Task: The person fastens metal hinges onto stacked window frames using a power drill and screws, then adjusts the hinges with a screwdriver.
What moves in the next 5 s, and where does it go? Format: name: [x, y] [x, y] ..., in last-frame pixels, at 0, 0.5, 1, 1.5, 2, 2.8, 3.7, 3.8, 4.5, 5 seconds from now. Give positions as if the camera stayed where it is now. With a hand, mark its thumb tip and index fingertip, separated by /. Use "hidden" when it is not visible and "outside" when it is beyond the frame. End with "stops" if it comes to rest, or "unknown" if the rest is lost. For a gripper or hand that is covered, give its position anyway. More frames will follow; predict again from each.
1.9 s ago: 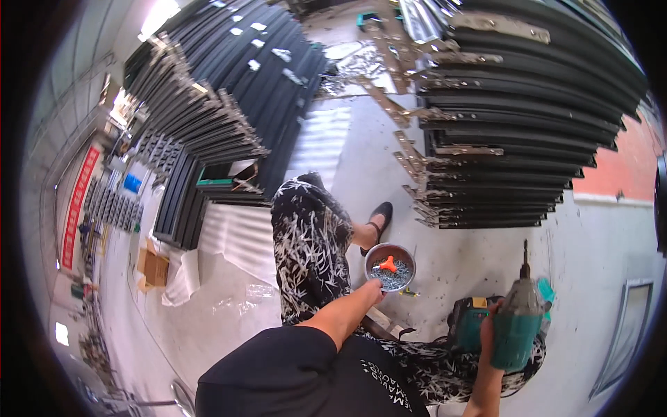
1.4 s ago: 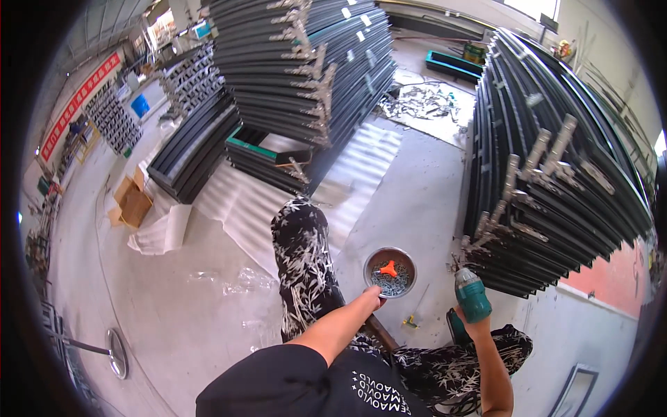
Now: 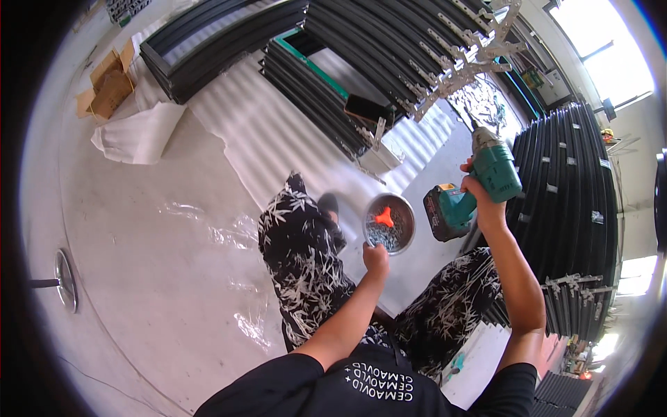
teal cordless power drill: [482, 182] [471, 164] [458, 189] [457, 214] [460, 202] stops
metal bowl of screws with an orange piece: [389, 223] [381, 218] [393, 211] [403, 203] [401, 195] stops
screwdriver with yellow and green handle: hidden hidden hidden hidden [401, 315] [469, 217] [460, 134] stops
left hand: [377, 244]/[372, 240] [369, 244]/[363, 239] [363, 238]/[359, 239] [361, 213]/[357, 217] [336, 237]/[336, 241] [399, 200]/[393, 200] [427, 135]/[427, 143] [427, 133]/[427, 141] [423, 130]/[423, 138] [434, 112]/[429, 114]
right hand: [467, 180]/[471, 163] [459, 167]/[462, 161] [446, 192]/[449, 197] [422, 224]/[429, 218] [386, 323]/[391, 323] [445, 237]/[449, 229] [438, 165]/[435, 158] [437, 165]/[435, 158] [433, 166]/[439, 158] [440, 172]/[440, 167]

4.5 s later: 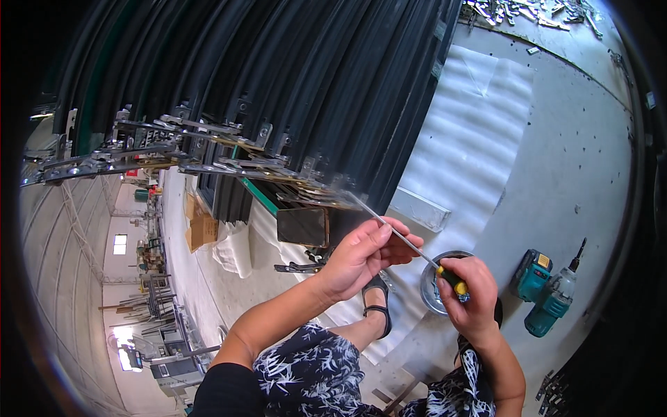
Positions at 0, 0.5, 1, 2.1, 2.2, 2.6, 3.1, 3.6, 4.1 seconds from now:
screwdriver with yellow and green handle: [414, 247] [429, 253] [438, 256] [344, 152] [335, 149] [322, 142] [262, 130] [212, 125] [232, 125]
left hand: [383, 223]/[403, 230] [318, 231]/[337, 219] [369, 255]/[385, 242] [263, 202]/[273, 192] [263, 197]/[272, 184] [276, 196]/[286, 181] [282, 191]/[298, 182] [280, 183]/[298, 187] [222, 212]/[241, 195]
right hand: [442, 280]/[448, 263] [453, 293]/[458, 276] [463, 295]/[467, 276] [382, 193]/[398, 166] [379, 191]/[391, 162] [372, 199]/[387, 150] [322, 178]/[315, 117] [298, 133]/[262, 125] [241, 106]/[301, 122]

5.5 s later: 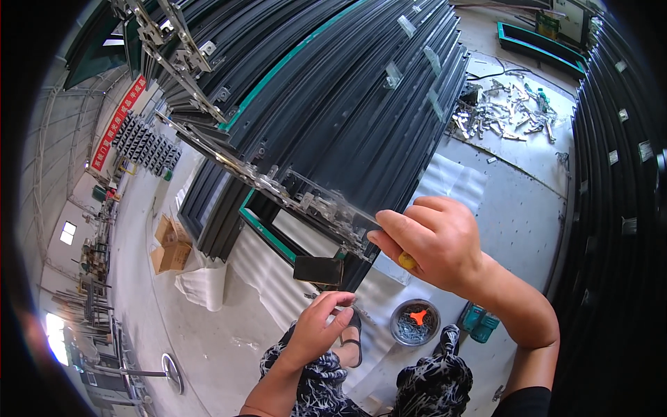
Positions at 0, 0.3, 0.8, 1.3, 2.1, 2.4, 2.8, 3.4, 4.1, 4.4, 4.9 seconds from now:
screwdriver with yellow and green handle: [360, 212] [359, 216] [354, 218] [359, 200] [347, 197] [338, 204] [338, 209] [340, 207] [352, 188] [351, 184] [371, 169]
left hand: [349, 311]/[350, 296] [348, 312]/[350, 298] [348, 313]/[350, 298] [364, 327]/[370, 314] [361, 309]/[362, 300] [361, 308]/[362, 299] [356, 311]/[357, 302] [352, 316]/[352, 306] [366, 325]/[368, 312] [363, 326]/[365, 312] [374, 326]/[375, 313]
right hand: [379, 235]/[389, 224] [377, 237]/[391, 227] [383, 242]/[393, 234] [379, 207]/[391, 207] [371, 222]/[403, 230] [381, 232]/[382, 218] [377, 233]/[376, 222] [371, 232]/[373, 220] [403, 206]/[385, 196] [399, 194]/[386, 190] [391, 166]/[403, 184]

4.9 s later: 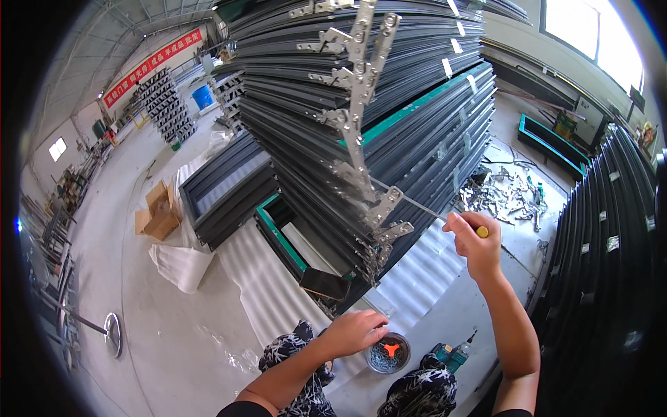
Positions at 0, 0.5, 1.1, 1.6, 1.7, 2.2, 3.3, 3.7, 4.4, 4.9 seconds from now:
screwdriver with yellow and green handle: [436, 215] [481, 216] [407, 168] [401, 162] [399, 160] [402, 168] [396, 165] [407, 150] [520, 116] [407, 372]
left hand: [386, 332]/[384, 323] [395, 327]/[389, 323] [362, 325]/[358, 318] [354, 326]/[350, 317] [358, 327]/[354, 318] [352, 327]/[350, 318] [349, 330]/[347, 320] [364, 347]/[363, 334] [385, 362]/[381, 354] [343, 395]/[340, 382]
right hand: [450, 217]/[450, 229] [485, 224]/[484, 224] [410, 181]/[424, 181] [407, 181]/[421, 190] [405, 179]/[419, 189] [407, 185]/[421, 191] [418, 188]/[421, 178] [417, 159]/[434, 162] [514, 123]/[505, 122] [401, 386]/[403, 377]

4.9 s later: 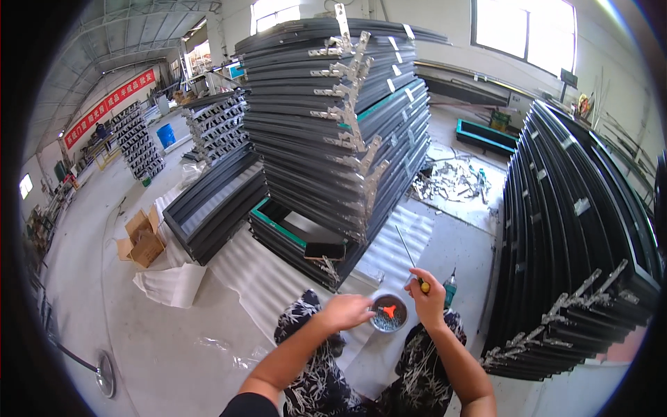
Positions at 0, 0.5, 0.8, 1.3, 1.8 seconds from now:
screwdriver with yellow and green handle: [414, 266] [375, 322] [397, 302] [438, 260] [380, 111]
left hand: [371, 316]/[363, 309] [299, 326]/[313, 319] [305, 302]/[320, 299] [323, 334]/[317, 328] [345, 325]/[335, 320]
right hand: [414, 280]/[412, 272] [372, 323]/[379, 320] [372, 315]/[378, 319] [432, 258]/[433, 261] [390, 121]/[393, 112]

